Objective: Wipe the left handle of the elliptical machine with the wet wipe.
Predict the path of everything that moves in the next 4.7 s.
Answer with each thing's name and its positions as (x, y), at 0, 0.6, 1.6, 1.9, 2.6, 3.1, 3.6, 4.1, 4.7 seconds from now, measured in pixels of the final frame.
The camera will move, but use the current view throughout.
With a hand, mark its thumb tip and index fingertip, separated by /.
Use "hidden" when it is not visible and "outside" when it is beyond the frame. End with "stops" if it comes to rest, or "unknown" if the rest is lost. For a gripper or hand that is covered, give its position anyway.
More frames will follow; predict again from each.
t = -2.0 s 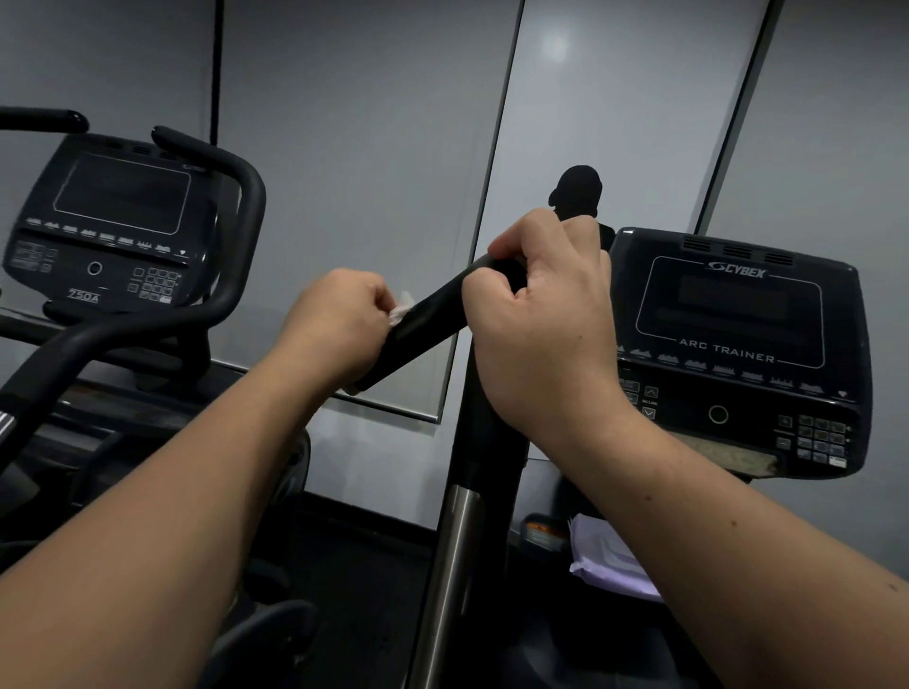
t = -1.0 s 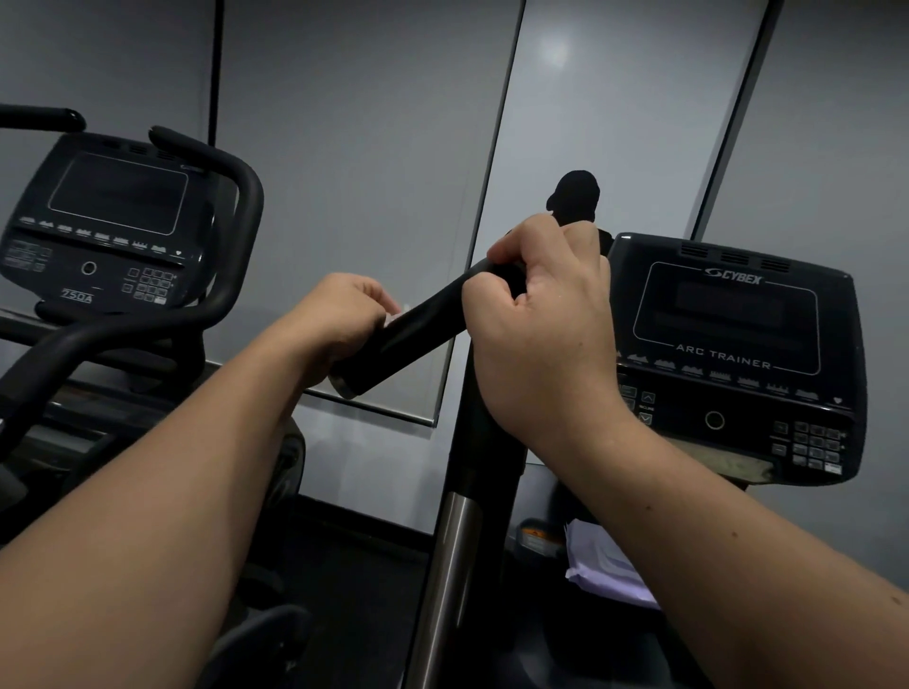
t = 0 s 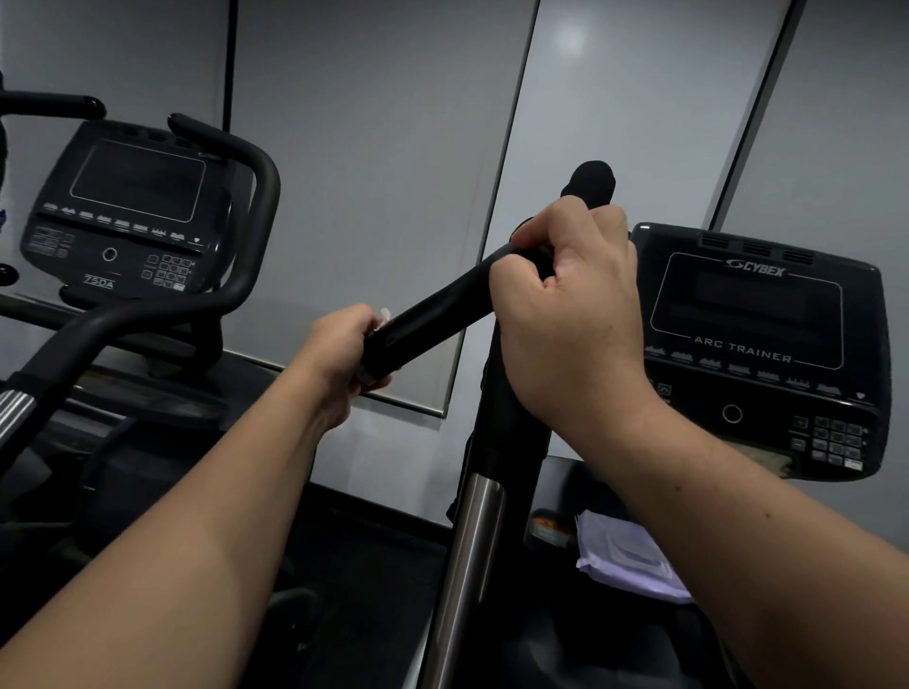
crumpled white wet wipe: (384, 317) (392, 322) (415, 352) (408, 367) (351, 383) (412, 374) (436, 360) (444, 355) (338, 346)
left hand: (381, 326)/(396, 333) (383, 321)/(379, 332) (384, 383)/(397, 371) (375, 381)/(386, 382) (360, 394)/(347, 375) (424, 381)/(407, 361) (448, 363)/(418, 348) (456, 358)/(425, 346) (333, 358)/(333, 324)

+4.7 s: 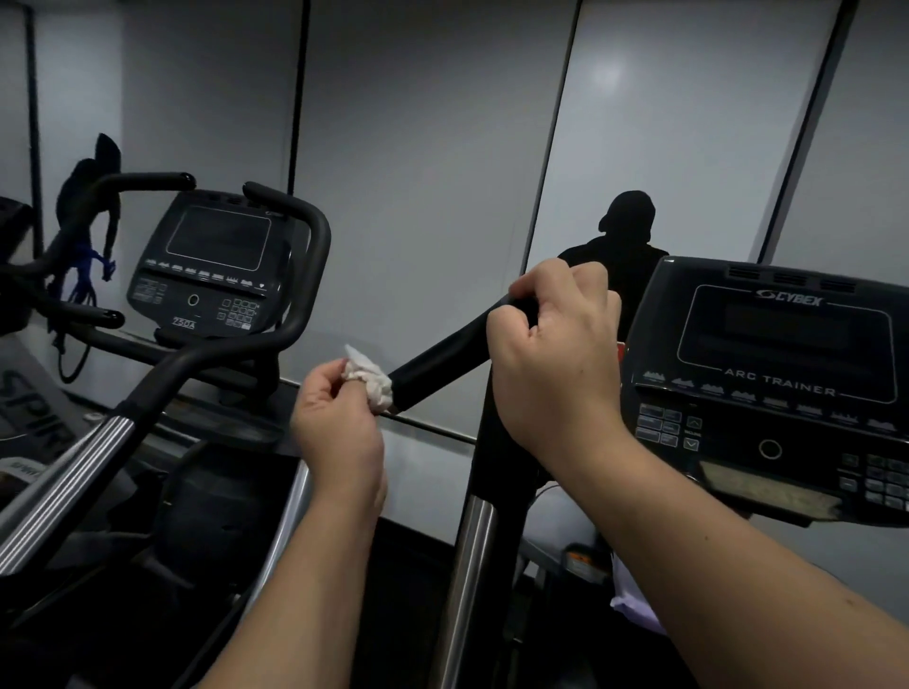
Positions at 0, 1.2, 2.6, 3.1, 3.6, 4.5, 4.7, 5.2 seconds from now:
crumpled white wet wipe: (368, 381) (485, 495) (533, 513) (536, 507) hidden hidden (473, 515) (475, 531)
left hand: (364, 391)/(363, 362) (524, 640)/(474, 582) (515, 637)/(474, 594) (516, 634)/(479, 593) (519, 635)/(482, 595) (453, 518)/(465, 517) (457, 511)/(474, 501) (458, 532)/(487, 530)
right hand: (515, 311)/(506, 304) (511, 498)/(522, 514) (532, 530)/(532, 539) (528, 504)/(537, 514) (507, 512)/(501, 489) (505, 496)/(459, 510) (518, 536)/(488, 550) (498, 581)/(489, 573)

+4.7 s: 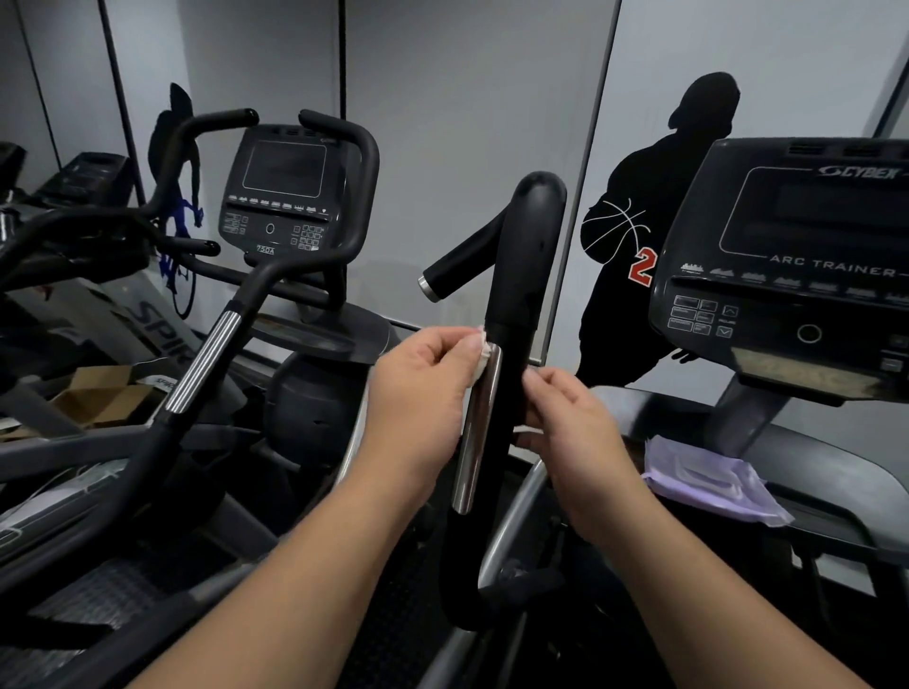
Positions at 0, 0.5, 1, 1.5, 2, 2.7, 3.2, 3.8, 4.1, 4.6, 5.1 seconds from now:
crumpled white wet wipe: (484, 349) (484, 356) (487, 411) (482, 424) (471, 410) (459, 431) (498, 430) (506, 462) (505, 473) (502, 479) (494, 491)
left hand: (472, 346)/(485, 339) (472, 360)/(490, 352) (478, 411)/(484, 418) (465, 421)/(480, 426) (457, 413)/(474, 416) (465, 426)/(470, 436) (487, 433)/(497, 432) (501, 518)/(489, 478) (501, 516)/(485, 486) (488, 522)/(490, 480) (462, 508)/(487, 478)
right hand: (524, 373)/(501, 384) (507, 401)/(499, 393) (505, 416)/(497, 385) (505, 419)/(505, 378) (508, 418)/(508, 375) (510, 420)/(510, 376) (509, 472)/(507, 430) (514, 461)/(510, 443) (506, 479)/(499, 459) (503, 481)/(495, 471) (496, 499)/(495, 483)

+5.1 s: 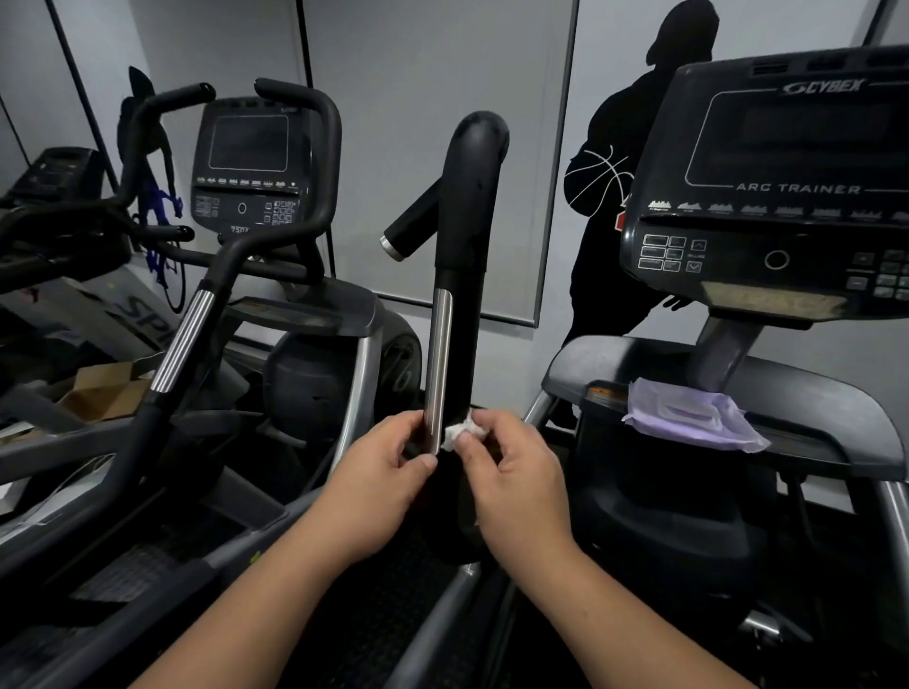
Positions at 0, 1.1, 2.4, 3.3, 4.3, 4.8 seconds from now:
crumpled white wet wipe: (460, 433) (459, 484) hidden (408, 487) (436, 506) (427, 533)
left hand: (432, 452)/(453, 422) (433, 426)/(440, 428) (426, 475)/(446, 463) (418, 492)/(425, 480) (444, 512)/(432, 525) (437, 535)/(423, 545)
right hand: (462, 440)/(461, 426) (463, 478)/(442, 471) (459, 473)/(442, 458) (445, 453)/(440, 467) (448, 465)/(444, 474) (445, 468)/(452, 487)

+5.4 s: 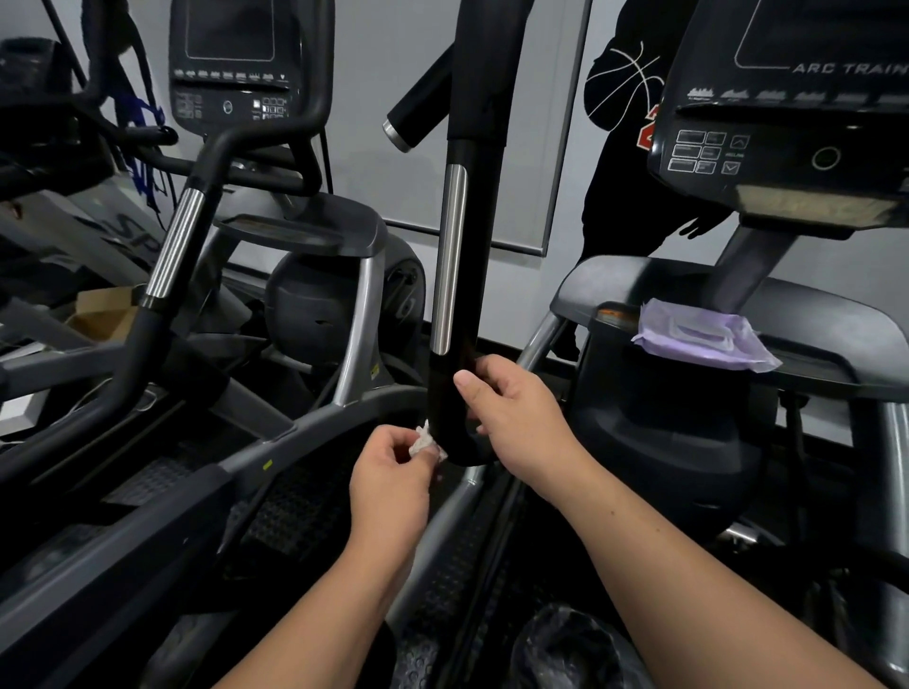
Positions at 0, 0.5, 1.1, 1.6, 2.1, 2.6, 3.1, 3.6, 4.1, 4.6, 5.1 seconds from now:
crumpled white wet wipe: (425, 443) (431, 454) (465, 471) (467, 475) (483, 470) (487, 436) (491, 428) (483, 430) (498, 427) (514, 430) (513, 427)
left hand: (429, 441)/(428, 440) (441, 461)/(432, 453) (467, 477)/(465, 480) (489, 401)/(458, 378) (476, 394)/(448, 381) (475, 391)/(445, 380) (476, 392)/(446, 380) (476, 393)/(444, 379) (480, 400)/(448, 379) (503, 474)/(500, 447) (503, 447)/(497, 424)
right hand: (459, 372)/(458, 391) (495, 440)/(470, 420) (463, 485)/(457, 479) (463, 481)/(466, 466) (486, 478)/(483, 466) (494, 436)/(481, 442) (495, 426)/(485, 430) (491, 430)/(474, 427) (501, 423)/(486, 427) (514, 432)/(504, 432) (518, 428)/(504, 422)

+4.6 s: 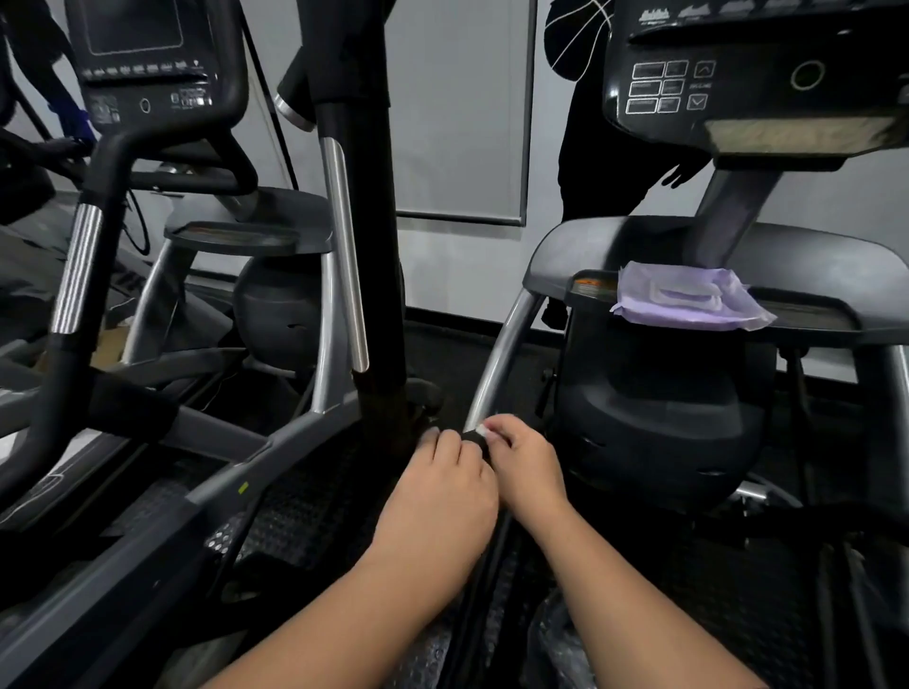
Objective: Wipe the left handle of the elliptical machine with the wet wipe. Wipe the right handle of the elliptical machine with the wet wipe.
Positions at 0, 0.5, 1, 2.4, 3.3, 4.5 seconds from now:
crumpled white wet wipe: (484, 430) (485, 427) (490, 422) (497, 458) hidden (524, 436)
left hand: (467, 489)/(464, 457) (466, 457)/(460, 429) (461, 461)/(460, 442) (458, 468)/(454, 440) (465, 459)/(459, 436) (450, 481)/(465, 463)
right hand: (485, 433)/(473, 434) (490, 427)/(474, 422) (499, 420)/(482, 420) (488, 464)/(468, 458) (488, 417)/(479, 428) (525, 425)/(514, 425)

